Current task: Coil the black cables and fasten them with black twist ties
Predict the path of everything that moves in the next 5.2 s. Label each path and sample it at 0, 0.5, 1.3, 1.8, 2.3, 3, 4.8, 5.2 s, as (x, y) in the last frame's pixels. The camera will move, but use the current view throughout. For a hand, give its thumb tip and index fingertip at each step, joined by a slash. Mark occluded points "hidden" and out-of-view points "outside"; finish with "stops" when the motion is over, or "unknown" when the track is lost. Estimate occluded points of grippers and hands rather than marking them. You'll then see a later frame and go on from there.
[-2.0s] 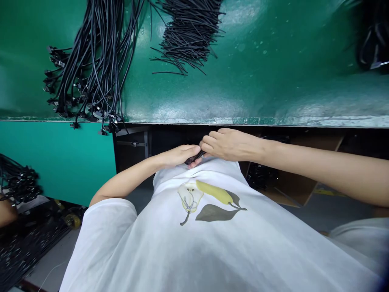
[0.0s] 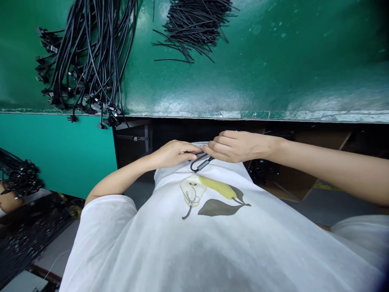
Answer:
black cable: (201, 161) (194, 159) hidden hidden (194, 163) (207, 139) (216, 119) (207, 121)
left hand: (198, 157)/(202, 157) (202, 166)/(203, 160) (207, 157)/(213, 155) unknown
right hand: (214, 149)/(204, 151) (207, 150)/(211, 153) (199, 155)/(202, 142) (194, 155)/(198, 149) (209, 141)/(204, 143) (207, 141)/(216, 141) (202, 132)/(212, 122) (200, 126)/(207, 123)

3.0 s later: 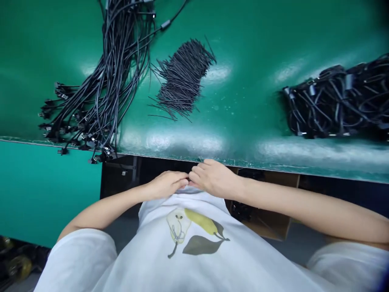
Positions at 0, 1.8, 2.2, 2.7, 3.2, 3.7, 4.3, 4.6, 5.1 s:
black cable: (189, 179) (194, 166) (189, 165) (185, 162) (194, 157) (194, 160) (209, 142) (204, 143) (204, 146)
left hand: (188, 181)/(183, 188) (203, 171)/(196, 164) (194, 163)/(191, 154) (184, 168)/(184, 168) unknown
right hand: (189, 182)/(197, 181) (184, 176)/(192, 167) (183, 169)/(189, 165) (189, 157)/(190, 163) (193, 161)/(195, 166) (197, 163)/(193, 167) (200, 150)/(198, 154) (209, 146)/(209, 138) (219, 127)/(213, 115)

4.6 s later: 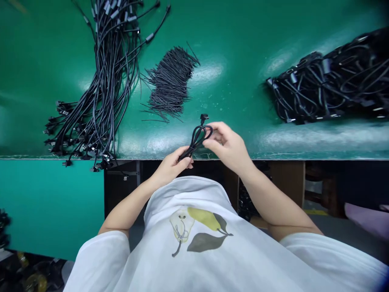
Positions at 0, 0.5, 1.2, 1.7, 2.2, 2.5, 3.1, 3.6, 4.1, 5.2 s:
black cable: (195, 141) (196, 144) (197, 155) outside hidden hidden hidden hidden hidden hidden
black cable: hidden hidden hidden hidden hidden (102, 103) (18, 33) outside (165, 136) (156, 137)
left hand: (193, 157)/(195, 149) (201, 156)/(199, 148) (192, 160)/(192, 155) (162, 148)/(165, 141) (94, 118)/(97, 120) (97, 118)/(107, 113) (24, 161)/(48, 159) (47, 173)/(71, 174) (175, 158)/(185, 152) (120, 137)/(136, 126)
right hand: (199, 143)/(198, 136) (208, 124)/(201, 114) (214, 155)/(203, 149) outside (247, 115)/(239, 109) (194, 121)/(185, 104) outside outside (212, 166)/(205, 162) (213, 150)/(207, 140)

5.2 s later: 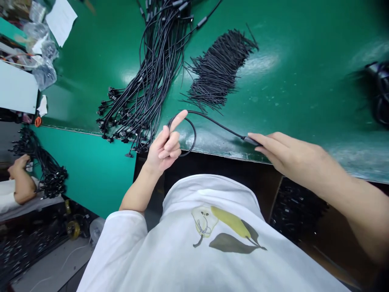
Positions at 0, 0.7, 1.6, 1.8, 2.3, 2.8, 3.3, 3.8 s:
black cable: (193, 126) (212, 144) (223, 153) (224, 148) (220, 152) (216, 158) (197, 142) (213, 141)
black twist tie: hidden hidden hidden hidden hidden hidden (222, 114) (202, 140)
left hand: (160, 121)/(177, 112) (212, 151)/(210, 160) (218, 158)/(218, 160) (217, 154)/(218, 159) (221, 149)/(222, 162) (223, 154)/(225, 162) (196, 143)/(202, 149) (209, 141)/(218, 140)
right hand: (258, 150)/(252, 137) (218, 145)/(219, 136) (222, 133)/(227, 132) (221, 129)/(225, 132) (222, 125)/(224, 131) (234, 112)/(224, 137) (227, 116)/(229, 117) (218, 156)/(219, 156)

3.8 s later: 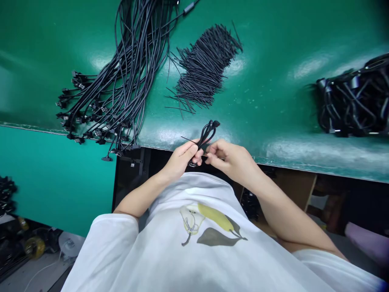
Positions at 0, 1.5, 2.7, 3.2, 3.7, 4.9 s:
black cable: (203, 142) (199, 151) (220, 160) (206, 151) (204, 137) hidden
left hand: (202, 144)/(208, 141) (209, 147)/(205, 141) (221, 171)/(224, 168) (213, 160)/(212, 145) (208, 154)/(209, 143) (124, 118)/(124, 117)
right hand: (207, 157)/(208, 157) (199, 151)/(199, 151) (220, 160)/(223, 169) (216, 154)/(215, 164) (212, 146)/(210, 143) (250, 114)/(240, 106)

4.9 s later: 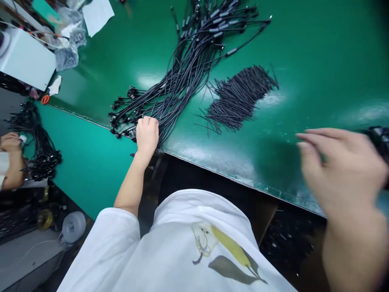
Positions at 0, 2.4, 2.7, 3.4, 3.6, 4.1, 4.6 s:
black cable: hidden outside (249, 158) (208, 129) (211, 139) (233, 162) (233, 162)
left hand: (159, 124)/(159, 124) (210, 141)/(207, 156) (216, 142)/(223, 148) (171, 121)/(187, 118) (204, 138)/(213, 140) (229, 154)/(223, 170) (239, 181)/(225, 171)

